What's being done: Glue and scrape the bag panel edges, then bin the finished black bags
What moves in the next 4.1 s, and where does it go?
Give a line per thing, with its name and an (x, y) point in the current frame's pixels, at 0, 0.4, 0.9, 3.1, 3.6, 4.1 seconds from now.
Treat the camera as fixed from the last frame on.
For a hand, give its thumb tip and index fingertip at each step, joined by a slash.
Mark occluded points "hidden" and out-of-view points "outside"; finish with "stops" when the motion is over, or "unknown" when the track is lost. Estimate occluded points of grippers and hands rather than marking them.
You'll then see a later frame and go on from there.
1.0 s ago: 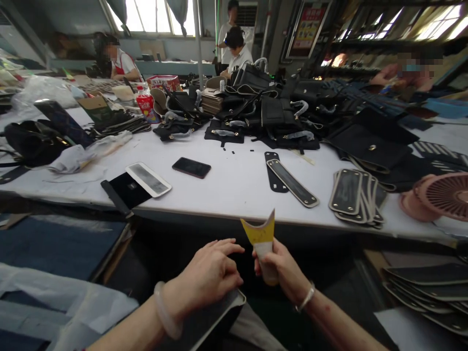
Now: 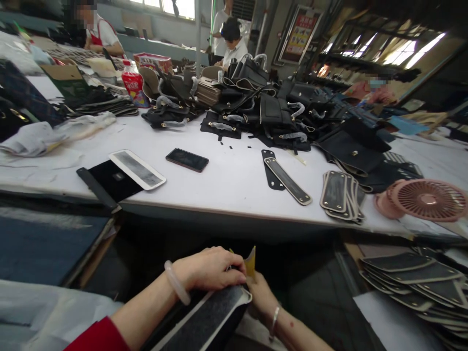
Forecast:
yellow scraper with curved notch: (250, 266) (280, 310) (261, 319) hidden (291, 310) (257, 311)
left hand: (244, 280)/(247, 284) (244, 282)/(245, 281) (242, 282)/(250, 273) (236, 287)/(245, 288) (240, 282)/(245, 291) (240, 280)/(251, 263)
right hand: (234, 269)/(234, 273) (278, 309)/(276, 311) (262, 309)/(262, 324) unknown

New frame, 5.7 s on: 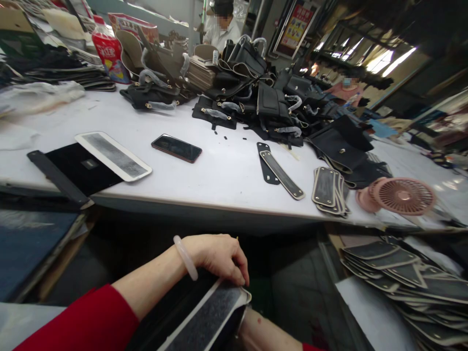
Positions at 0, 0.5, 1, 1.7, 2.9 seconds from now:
yellow scraper with curved notch: hidden hidden (250, 259) (258, 320) (245, 323)

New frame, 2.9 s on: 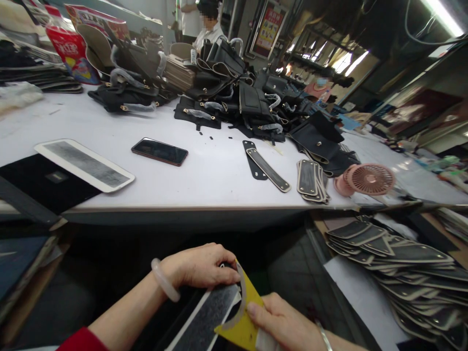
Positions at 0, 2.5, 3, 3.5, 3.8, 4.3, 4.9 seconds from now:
yellow scraper with curved notch: (248, 319) (237, 259) (211, 252) (218, 254) (270, 251) (241, 256) (240, 260)
black bag with white-edged gray base panel: (208, 319) (203, 340) (214, 336) (208, 348) (208, 344) (210, 336) (215, 332)
left hand: (236, 280)/(238, 286) (228, 274)/(231, 264) (230, 272)/(235, 289) (231, 273)/(231, 290) (231, 274)/(229, 278) (221, 274)/(203, 243) (224, 272)/(226, 252)
right hand: (247, 306)/(245, 343) (234, 259)/(221, 283) (198, 268)/(203, 277) (214, 258)/(219, 260) (272, 268)/(269, 278) (225, 243)/(239, 241) (213, 259)/(229, 245)

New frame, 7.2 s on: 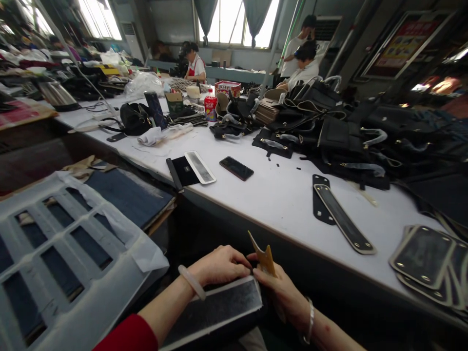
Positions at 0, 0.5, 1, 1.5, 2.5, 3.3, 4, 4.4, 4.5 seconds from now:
yellow scraper with curved notch: (265, 260) (264, 267) (263, 271) (222, 275) (145, 305) (157, 301) (168, 314) (174, 280) (163, 280)
black bag with white-edged gray base panel: (216, 310) (215, 312) (218, 311) (191, 320) (182, 318) (183, 315) (193, 314) (192, 311) (190, 312)
left hand: (246, 273)/(250, 280) (247, 273)/(252, 277) (237, 273)/(243, 266) (126, 329)/(157, 308) (123, 330)/(119, 315) (133, 327)/(142, 301) (134, 318)/(156, 305) (139, 323)/(156, 301) (138, 323)/(156, 303)
right hand: (255, 269)/(249, 260) (256, 269)/(249, 259) (253, 277)/(246, 266) (214, 267)/(230, 273) (118, 312)/(143, 291) (125, 314)/(150, 293) (141, 313)/(162, 303) (149, 275)/(173, 282) (141, 265)/(153, 287)

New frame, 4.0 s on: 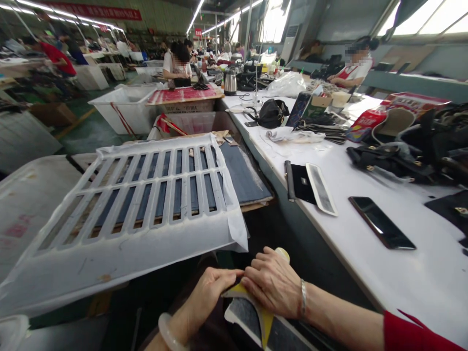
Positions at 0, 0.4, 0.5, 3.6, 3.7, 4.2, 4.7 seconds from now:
yellow scraper with curved notch: (258, 303) (278, 284) (271, 275) (233, 333) (233, 333) (234, 333) (238, 337)
black bag with white-edged gray base panel: (274, 331) (271, 324) (270, 323) (293, 348) (293, 348) (289, 345) (291, 350)
right hand: (242, 278)/(251, 285) (261, 258)/(269, 281) (264, 247)/(253, 267) (229, 303)/(205, 311) unknown

